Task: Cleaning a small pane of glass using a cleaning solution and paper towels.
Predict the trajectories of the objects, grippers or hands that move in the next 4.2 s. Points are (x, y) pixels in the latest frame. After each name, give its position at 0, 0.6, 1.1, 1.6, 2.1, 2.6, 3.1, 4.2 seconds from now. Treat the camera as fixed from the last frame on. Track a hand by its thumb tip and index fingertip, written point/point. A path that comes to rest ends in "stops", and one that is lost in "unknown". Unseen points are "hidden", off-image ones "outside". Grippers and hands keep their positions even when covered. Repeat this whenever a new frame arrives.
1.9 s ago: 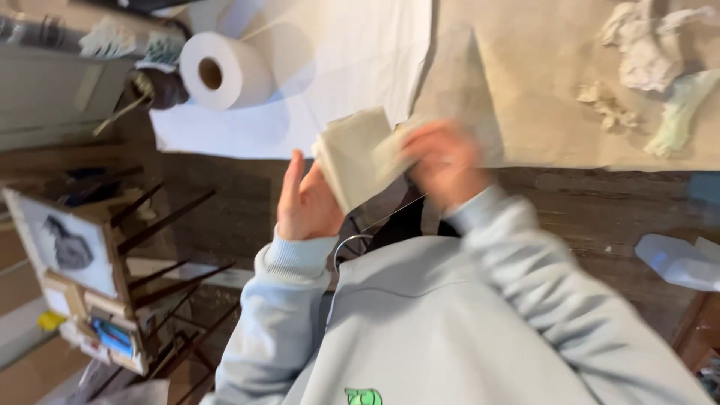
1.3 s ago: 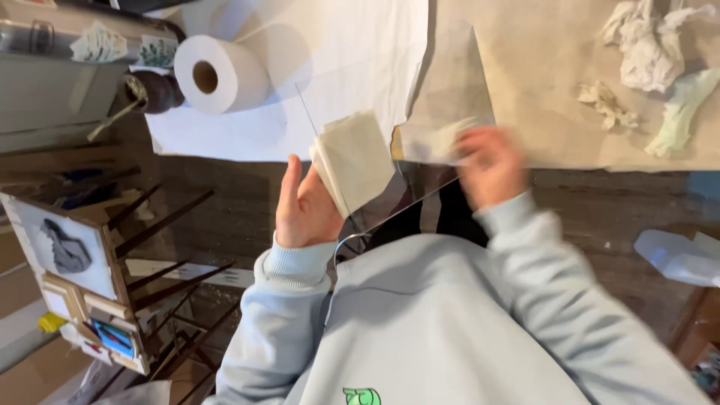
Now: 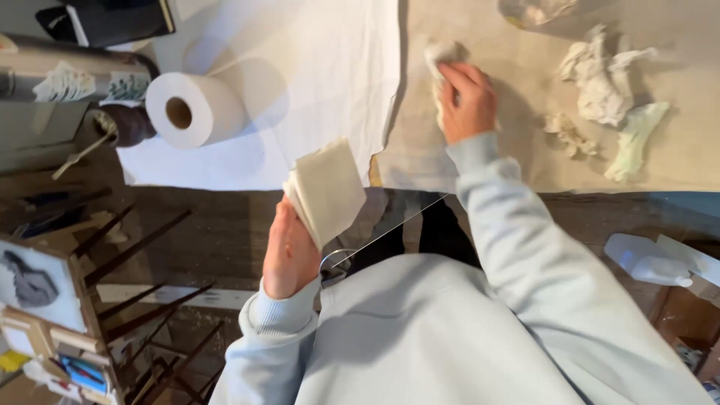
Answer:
clear glass pane: (369, 152) (362, 161) (369, 167) (358, 177) (376, 178) (374, 165) (401, 158) (479, 231)
folded white paper towel: (326, 191) (324, 193) (327, 200) (313, 211) (330, 207) (321, 202) (332, 194) (480, 201)
crumpled white paper towel: (439, 70) (395, 136) (339, 108) (320, 219) (368, 201) (498, 224) outside outside
left hand: (283, 210)/(305, 168) (276, 214)/(296, 174) (271, 220)/(297, 179) (242, 235)/(288, 185) (258, 217)/(305, 177) (271, 217)/(282, 212) (316, 201)/(302, 178) (449, 225)/(477, 231)
right hand: (442, 81)/(437, 69) (404, 162)/(399, 160) (356, 125)/(349, 106) (365, 220)/(346, 212) (389, 194)/(385, 192) (511, 225)/(516, 227) outside (492, 309)/(542, 290)

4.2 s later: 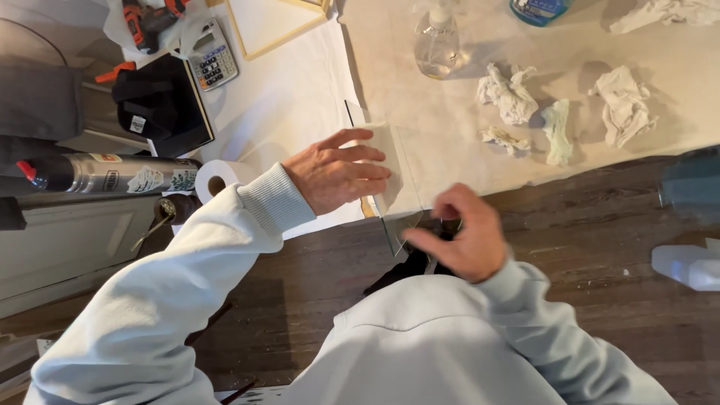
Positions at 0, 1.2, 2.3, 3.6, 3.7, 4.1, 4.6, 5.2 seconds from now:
clear glass pane: (382, 180) (370, 187) (365, 178) (254, 359) (250, 359) (260, 318) (351, 171) (358, 128)
folded white paper towel: (380, 163) (334, 202) (327, 211) outside outside (230, 371) (324, 199) (332, 147)
small stained paper wad: (506, 141) (506, 141) (506, 141) (506, 141) (506, 141) (506, 141) (506, 141) (499, 113)
clear spray bottle: (439, 43) (439, 43) (456, 34) (394, 273) (407, 263) (482, 187) (461, 17) (450, 11)
left hand: (368, 182)/(384, 182) (324, 192)/(334, 199) (321, 212)/(313, 198) outside outside (202, 397)/(202, 379) (301, 206)/(301, 196) (310, 142)/(313, 143)
right hand: (405, 231)/(434, 213) (359, 220)/(384, 202) (432, 15)/outside (354, 300)/(363, 299) (379, 290)/(379, 291) (455, 180)/(481, 186) (424, 3)/outside (493, 123)/(491, 105)

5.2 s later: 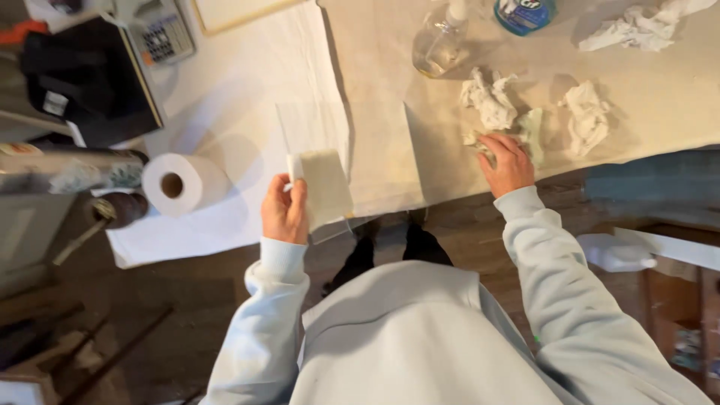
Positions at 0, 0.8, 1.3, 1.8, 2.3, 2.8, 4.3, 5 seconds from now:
clear glass pane: (351, 166) (356, 168) (364, 161) (363, 172) (363, 170) (365, 168) (360, 161) (360, 170)
folded white paper towel: (322, 187) (329, 190) (331, 190) (333, 191) (336, 192) (334, 189) (331, 186) (338, 177)
small stained paper wad: (478, 142) (416, 104) (283, 140) (282, 118) (408, 144) (434, 152) (414, 155) (291, 164)
left hand: (297, 182)/(300, 181) (296, 190)/(304, 183) (299, 190)/(303, 177) (295, 198)/(297, 183) (303, 194)/(309, 182) (300, 192)/(308, 179) (299, 187)/(308, 174) (292, 200)/(296, 191)
right hand: (479, 158)/(478, 140) (415, 119)/(414, 105) (303, 154)/(296, 144) (303, 136)/(293, 125) (406, 156)/(405, 143) (436, 167)/(434, 154) (415, 167)/(411, 154) (319, 171)/(303, 168)

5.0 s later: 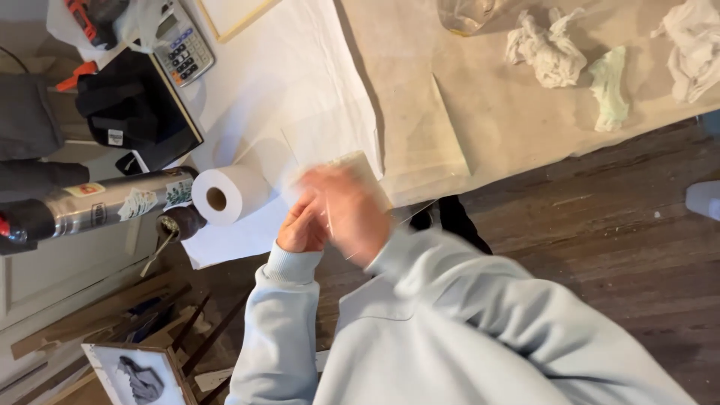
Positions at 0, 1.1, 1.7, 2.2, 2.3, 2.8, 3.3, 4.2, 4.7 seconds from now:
clear glass pane: (380, 163) (379, 166) (378, 168) (375, 159) (373, 160) (368, 165) (371, 158) stops
folded white paper towel: (358, 174) (337, 196) (336, 194) (344, 192) (342, 193) (340, 179) (336, 183) stops
large crumpled white paper towel: (547, 49) (547, 49) (547, 49) (459, 78) (430, 80) (236, 173) (237, 216) (464, 147) (450, 171)
small stained paper wad: (292, 182) (507, 114) (493, 98) stops
left hand: (313, 205)/(315, 196) (307, 203)/(312, 186) (306, 204)/(315, 185) (313, 201)/(321, 184) (311, 202)/(316, 185) (305, 202)/(307, 184) (278, 197)/(266, 179) (304, 188)/(309, 170) (303, 190)/(309, 172)
right hand: (321, 186)/(305, 185) (512, 119)/(516, 104) (607, 70)/(618, 49) (468, 89)/(469, 68) (434, 92)/(432, 68) (291, 176)/(271, 159) (308, 196)/(293, 174) (461, 166)/(456, 151) (455, 172)/(455, 158)

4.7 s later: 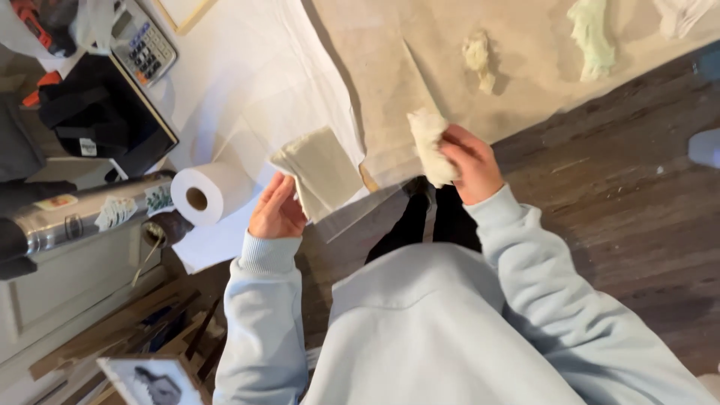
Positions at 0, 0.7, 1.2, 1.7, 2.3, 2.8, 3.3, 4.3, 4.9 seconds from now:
clear glass pane: (351, 137) (349, 143) (351, 141) (351, 151) (354, 146) (348, 147) (342, 142) (349, 146) (356, 152)
folded white paper towel: (318, 173) (318, 178) (321, 178) (310, 190) (317, 181) (307, 183) (307, 171) (309, 177) (315, 179)
crumpled white paper towel: (682, 13) (682, 13) (682, 13) (682, 13) (682, 13) (682, 13) (682, 13) (682, 13) outside
large crumpled white paper towel: (431, 144) (395, 66) (396, 45) (269, 114) (362, 98) (322, 145) (247, 228) (290, 281) outside
left hand: (286, 183)/(290, 164) (286, 187)/(296, 170) (290, 188)/(299, 169) (286, 198)/(289, 177) (286, 191)/(289, 173) (279, 190)/(283, 178) (275, 186)/(278, 166) (278, 184)/(281, 168) (284, 190)/(296, 174)
right hand: (438, 145)/(436, 130) (411, 65)/(416, 47) (404, 68)/(401, 51) (308, 137)/(291, 117) (376, 117)/(365, 104) (352, 160)/(337, 146) (300, 234)/(280, 224) (329, 261)/(315, 255) outside

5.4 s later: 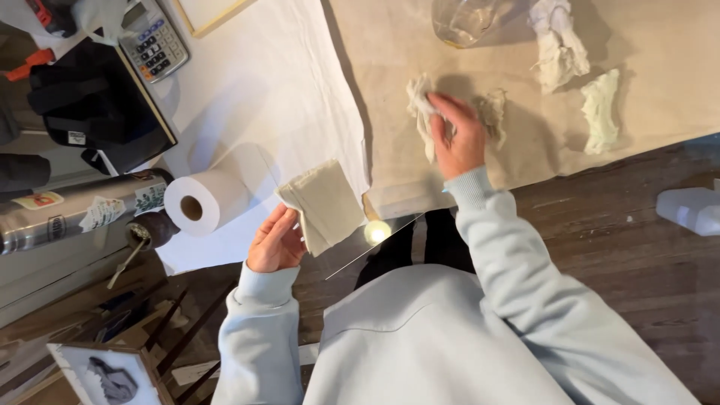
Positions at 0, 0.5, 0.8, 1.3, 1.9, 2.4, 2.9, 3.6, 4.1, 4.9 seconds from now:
clear glass pane: (358, 178) (363, 167) (372, 170) (366, 164) (366, 172) (367, 167) stops
folded white paper towel: (323, 207) (325, 196) (330, 198) (326, 195) (317, 195) (324, 192) (320, 190) (317, 191) (320, 190) (313, 194)
crumpled white paper towel: (424, 110) (392, 127) (367, 140) (312, 169) (284, 238) (324, 199) (320, 268) (334, 230) (296, 292) (298, 291)
left hand: (287, 217)/(293, 197) (288, 214)/(292, 199) (292, 205)/(297, 190) (293, 202)/(296, 186) (285, 216)/(289, 201) (288, 200)/(291, 183) (288, 200)/(294, 180) (287, 203)/(293, 181) (283, 204)/(288, 183) (285, 206)/(287, 184)
right hand: (431, 117)/(427, 100) (393, 132)/(388, 112) (379, 140)/(372, 119) (351, 168)/(339, 155) (347, 204)/(332, 201) (376, 179)/(361, 177) (368, 224)/(362, 234) (380, 204)/(374, 208) (355, 246)/(354, 256) (363, 243)/(359, 252)

